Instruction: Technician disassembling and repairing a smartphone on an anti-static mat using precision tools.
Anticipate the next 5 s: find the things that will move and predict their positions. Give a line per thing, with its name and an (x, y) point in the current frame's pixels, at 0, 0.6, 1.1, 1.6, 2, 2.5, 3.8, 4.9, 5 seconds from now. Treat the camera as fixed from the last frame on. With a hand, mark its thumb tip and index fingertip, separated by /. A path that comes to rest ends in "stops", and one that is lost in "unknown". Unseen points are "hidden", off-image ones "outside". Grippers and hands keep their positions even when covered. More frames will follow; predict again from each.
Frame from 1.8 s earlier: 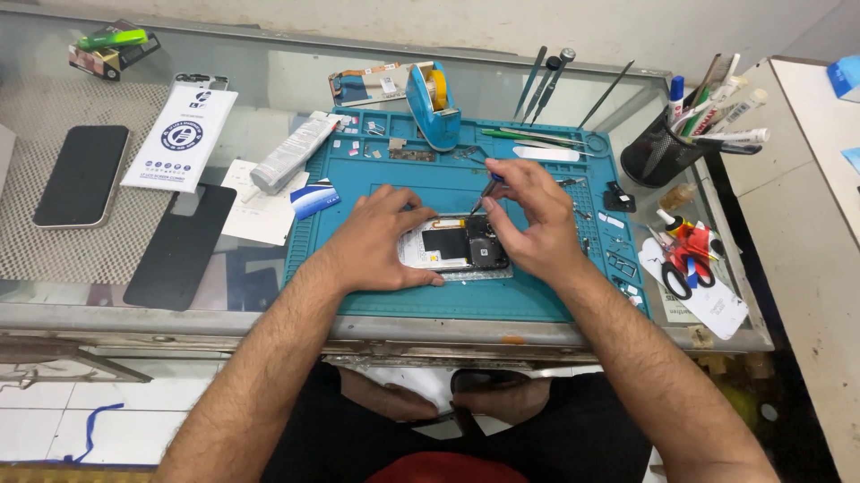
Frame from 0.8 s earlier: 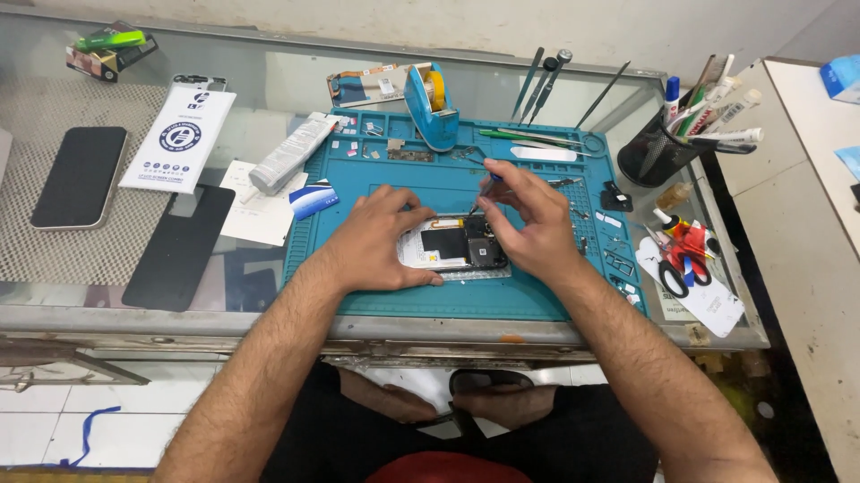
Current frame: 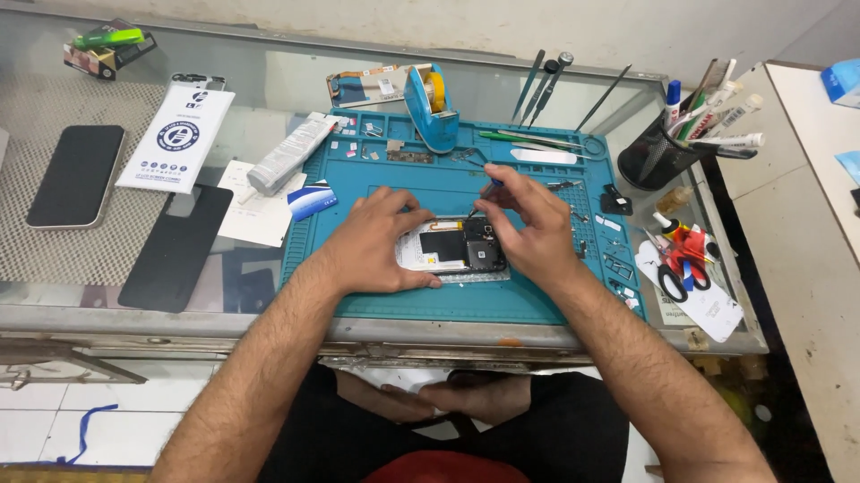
blue-capped precision screwdriver: (485, 196) (532, 195) (527, 193) (527, 195) (521, 198) (519, 198) (525, 195) (524, 213) (525, 212)
right hand: (481, 203)/(489, 163) (521, 210)/(557, 152) (516, 213)/(545, 156) (515, 214)/(540, 159) (511, 217)/(528, 165) (511, 205)/(522, 165) (513, 217)/(543, 157) (513, 227)/(534, 177) (515, 225)/(534, 177)

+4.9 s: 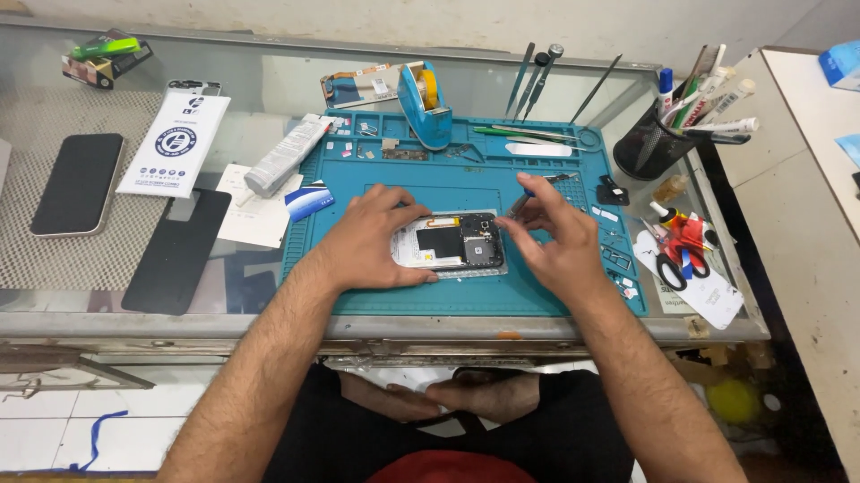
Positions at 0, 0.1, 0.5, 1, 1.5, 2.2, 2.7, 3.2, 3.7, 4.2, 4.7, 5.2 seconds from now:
blue-capped precision screwdriver: (517, 207) (519, 205) (517, 208) (516, 209) (518, 208) (535, 221) (531, 230) (521, 237) (525, 239) (525, 235) (531, 233) (517, 207)
right hand: (508, 220)/(526, 170) (509, 218)/(526, 170) (509, 215)/(521, 174) (513, 213)/(521, 174) (513, 214)/(522, 174) (516, 241)/(563, 180) (514, 249)/(552, 195) (514, 251)/(535, 207) (517, 248)/(536, 212) (515, 246)/(538, 206) (513, 252)/(553, 200) (508, 226)/(533, 174)

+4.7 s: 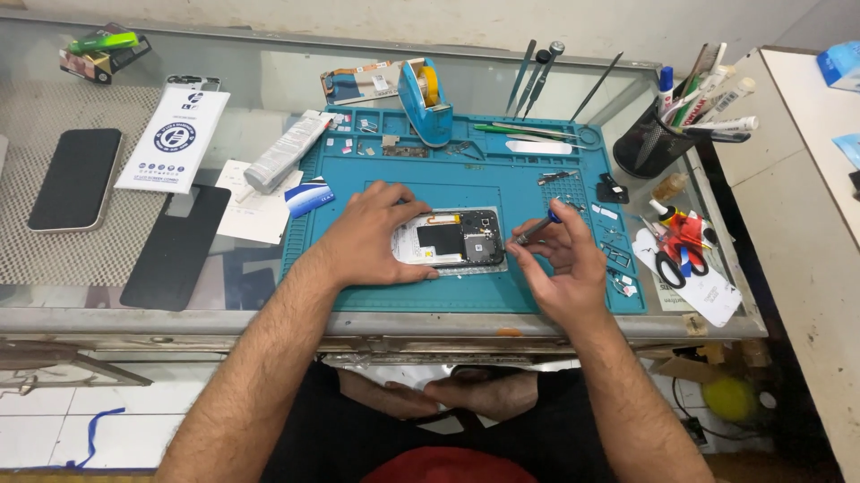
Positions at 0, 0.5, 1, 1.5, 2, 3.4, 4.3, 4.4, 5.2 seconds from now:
blue-capped precision screwdriver: (532, 229) (519, 204) (518, 208) (512, 213) (513, 210) (506, 199) (480, 214) stops
right hand: (514, 248)/(555, 196) (509, 223)/(535, 171) (507, 227)/(534, 177) (502, 228)/(521, 185) (507, 220)/(519, 179) (494, 222)/(516, 166) (472, 225)/(481, 182) (473, 223)/(476, 184) (479, 220)/(484, 177)

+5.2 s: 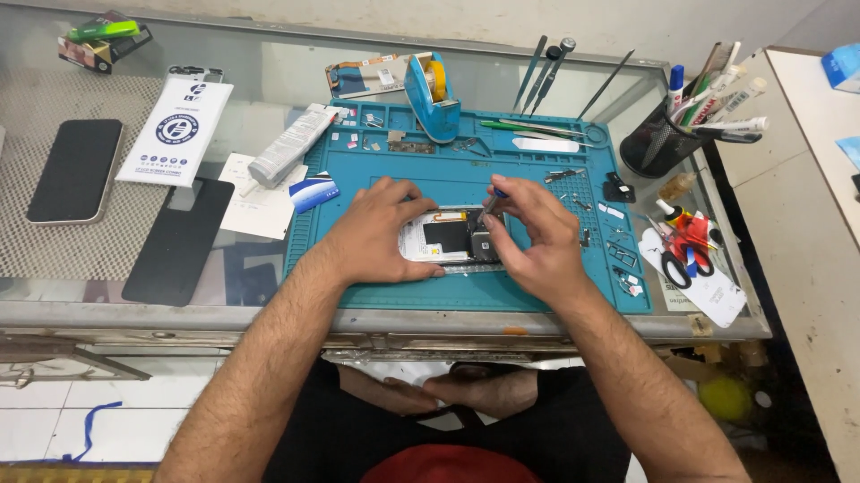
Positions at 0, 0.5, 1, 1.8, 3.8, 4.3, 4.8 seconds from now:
blue-capped precision screwdriver: (488, 205) (492, 204) (494, 205) (567, 189) hidden (705, 197) (672, 186)
left hand: (440, 274)/(435, 209) (440, 274)/(436, 209) (439, 273)/(436, 209) (438, 273)/(433, 207) (447, 277)/(459, 204) (447, 286)/(448, 208) (455, 230)/(441, 204)
right hand: (489, 216)/(496, 172) (490, 214)/(501, 172) (488, 213)/(502, 171) (564, 189)/(571, 162) unknown

